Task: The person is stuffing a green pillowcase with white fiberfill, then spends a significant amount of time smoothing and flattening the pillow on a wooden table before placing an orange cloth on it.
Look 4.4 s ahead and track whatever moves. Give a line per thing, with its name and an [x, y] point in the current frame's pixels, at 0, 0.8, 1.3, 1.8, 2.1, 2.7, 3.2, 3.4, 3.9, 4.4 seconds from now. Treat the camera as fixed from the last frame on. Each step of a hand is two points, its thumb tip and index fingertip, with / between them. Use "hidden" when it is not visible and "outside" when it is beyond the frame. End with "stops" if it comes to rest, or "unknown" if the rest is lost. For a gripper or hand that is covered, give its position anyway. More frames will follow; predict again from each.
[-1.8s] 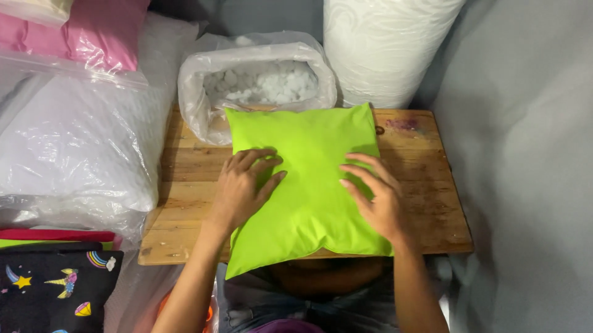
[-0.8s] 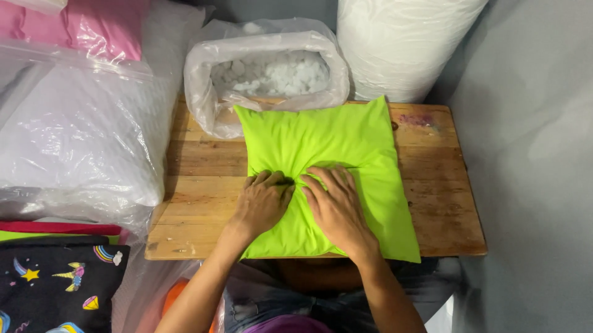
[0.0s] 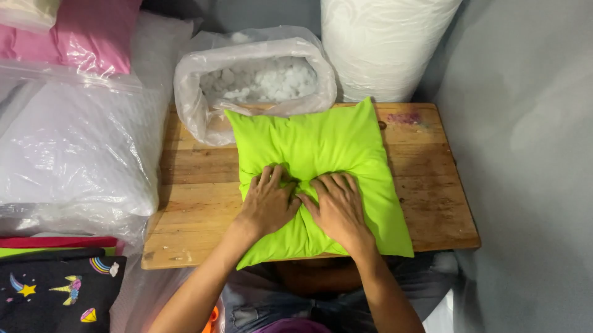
left hand: [297, 198]/[295, 188] [334, 198]/[335, 180] [340, 199]/[341, 180] [309, 201]/[299, 186] [302, 196]/[289, 187] [288, 205]/[280, 187] [301, 194]/[294, 185] [321, 196]/[314, 191] [341, 194]/[339, 186] [335, 190]/[327, 181]
right hand: [302, 196]/[313, 186] [339, 184]/[341, 184] [353, 182]/[359, 179] [310, 189]/[305, 181] [297, 187]/[299, 184] [289, 196]/[281, 189] [308, 193]/[315, 192] [327, 189]/[322, 190] [347, 183]/[344, 187] [367, 180]/[367, 180]

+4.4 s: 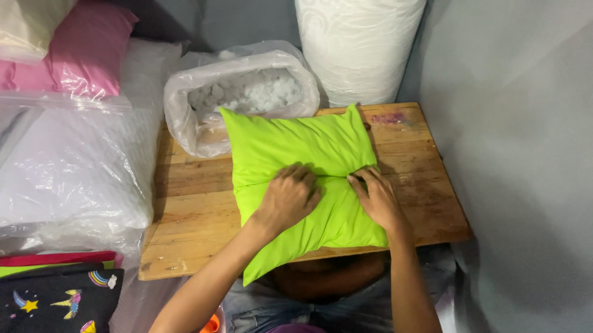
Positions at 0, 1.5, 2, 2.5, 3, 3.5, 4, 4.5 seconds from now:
lime green pillow: [308, 185] [298, 185] [304, 184] [304, 184] [299, 187] [299, 188] [311, 167] [300, 190]
left hand: [319, 190]/[312, 183] [264, 196]/[261, 199] [299, 192]/[297, 191] [310, 192]/[313, 190] [269, 163]/[269, 160] [272, 121]/[266, 117] [228, 165]/[227, 187] [271, 219]/[259, 210]
right hand: [350, 179]/[352, 180] [273, 196]/[280, 190] [314, 187]/[314, 187] [319, 195]/[316, 187] [246, 246]/[263, 221] [263, 267]/[248, 240] [349, 264]/[332, 252] [377, 223]/[363, 218]

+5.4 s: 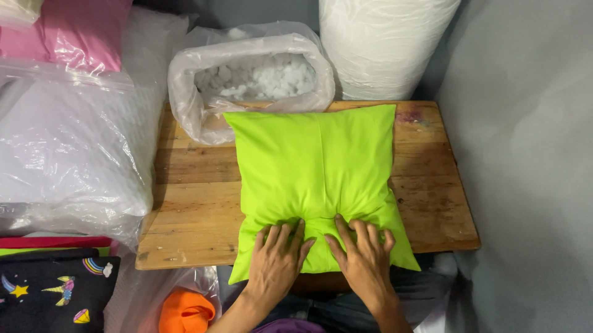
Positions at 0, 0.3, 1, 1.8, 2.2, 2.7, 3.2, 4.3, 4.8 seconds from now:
left hand: [313, 240]/[301, 221] [315, 256]/[299, 234] [300, 252]/[296, 240] [299, 225]/[300, 202] [310, 193]/[299, 176] [304, 170]/[299, 152] [317, 181]/[303, 144] [312, 182]/[291, 173] [311, 198]/[294, 184]
right hand: [326, 239]/[338, 218] [328, 248]/[341, 235] [333, 246]/[345, 228] [339, 213]/[340, 208] [339, 195]/[337, 191] [341, 168]/[334, 163] [336, 172]/[333, 155] [331, 176]/[339, 172] [323, 202]/[334, 183]

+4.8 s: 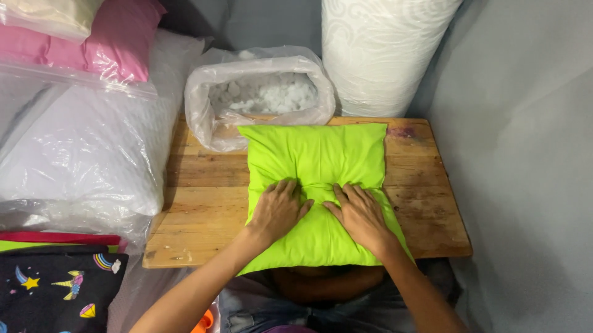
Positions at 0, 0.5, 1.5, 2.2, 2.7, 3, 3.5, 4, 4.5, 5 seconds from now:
left hand: [312, 202]/[296, 190] [315, 230]/[295, 213] [312, 254]/[296, 224] [303, 276]/[298, 252] [338, 207]/[324, 171] [278, 185]/[264, 160] [331, 181]/[328, 157] [285, 144]/[277, 123] [322, 146]/[313, 129] [299, 135]/[283, 125]
right hand: [324, 205]/[334, 189] [328, 232]/[338, 215] [327, 257]/[336, 232] [345, 253]/[352, 240] [314, 207]/[314, 180] [375, 193]/[386, 182] [335, 181]/[335, 157] [364, 149]/[369, 130] [317, 147]/[317, 129] [334, 139]/[342, 126]

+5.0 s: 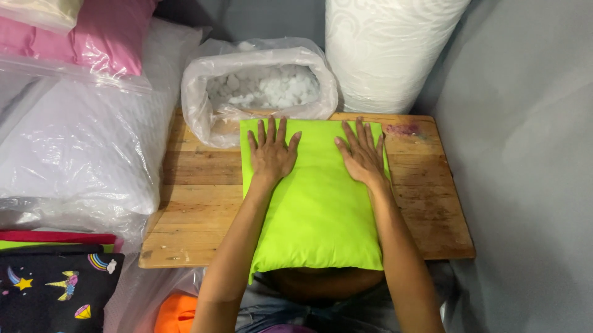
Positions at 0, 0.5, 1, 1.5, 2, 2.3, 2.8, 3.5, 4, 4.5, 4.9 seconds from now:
left hand: [300, 133]/[283, 121] [272, 142]/[269, 123] [348, 178]/[328, 151] [336, 174]/[319, 152] [307, 175]/[291, 153] [289, 176]/[276, 155] [330, 203]/[321, 175] [310, 213]/[288, 184] [285, 215]/[259, 188] stops
right hand: [336, 137]/[344, 123] [365, 145]/[378, 132] [314, 189]/[313, 160] [323, 183]/[323, 157] [344, 183]/[355, 159] [343, 182]/[355, 158] [325, 206]/[322, 177] [314, 214]/[327, 183] [339, 221]/[355, 191] [351, 223]/[366, 194] [351, 222]/[367, 194]

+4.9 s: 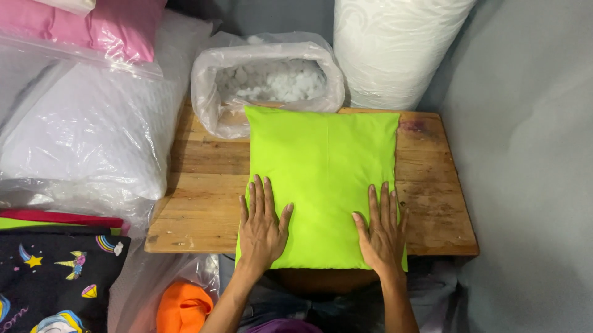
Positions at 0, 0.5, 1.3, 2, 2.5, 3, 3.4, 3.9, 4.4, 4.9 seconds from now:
lime green pillow: [322, 190] [323, 186] [327, 185] [323, 193] [363, 101] [324, 182] [326, 181] [323, 179] [321, 180] [327, 179]
orange cloth: [183, 307] [183, 307] [183, 307] [183, 307] [183, 307] [183, 307] [183, 307] [183, 307] [195, 327] [233, 267]
left hand: [292, 204]/[267, 178] [271, 209]/[257, 181] [250, 233]/[243, 247] [251, 162]/[245, 169] [298, 104]/[282, 81] [236, 209]/[259, 203] [326, 186]/[326, 154] [228, 205]/[224, 198] [196, 323]/[188, 305] [227, 297]/[225, 273]
right hand: [355, 214]/[371, 187] [383, 211]/[388, 190] [399, 248]/[399, 244] [413, 191]/[416, 187] [419, 132]/[455, 95] [391, 237]/[388, 229] [334, 191]/[339, 160] [366, 206]/[370, 181] [380, 207]/[382, 193] [369, 215]/[385, 192]

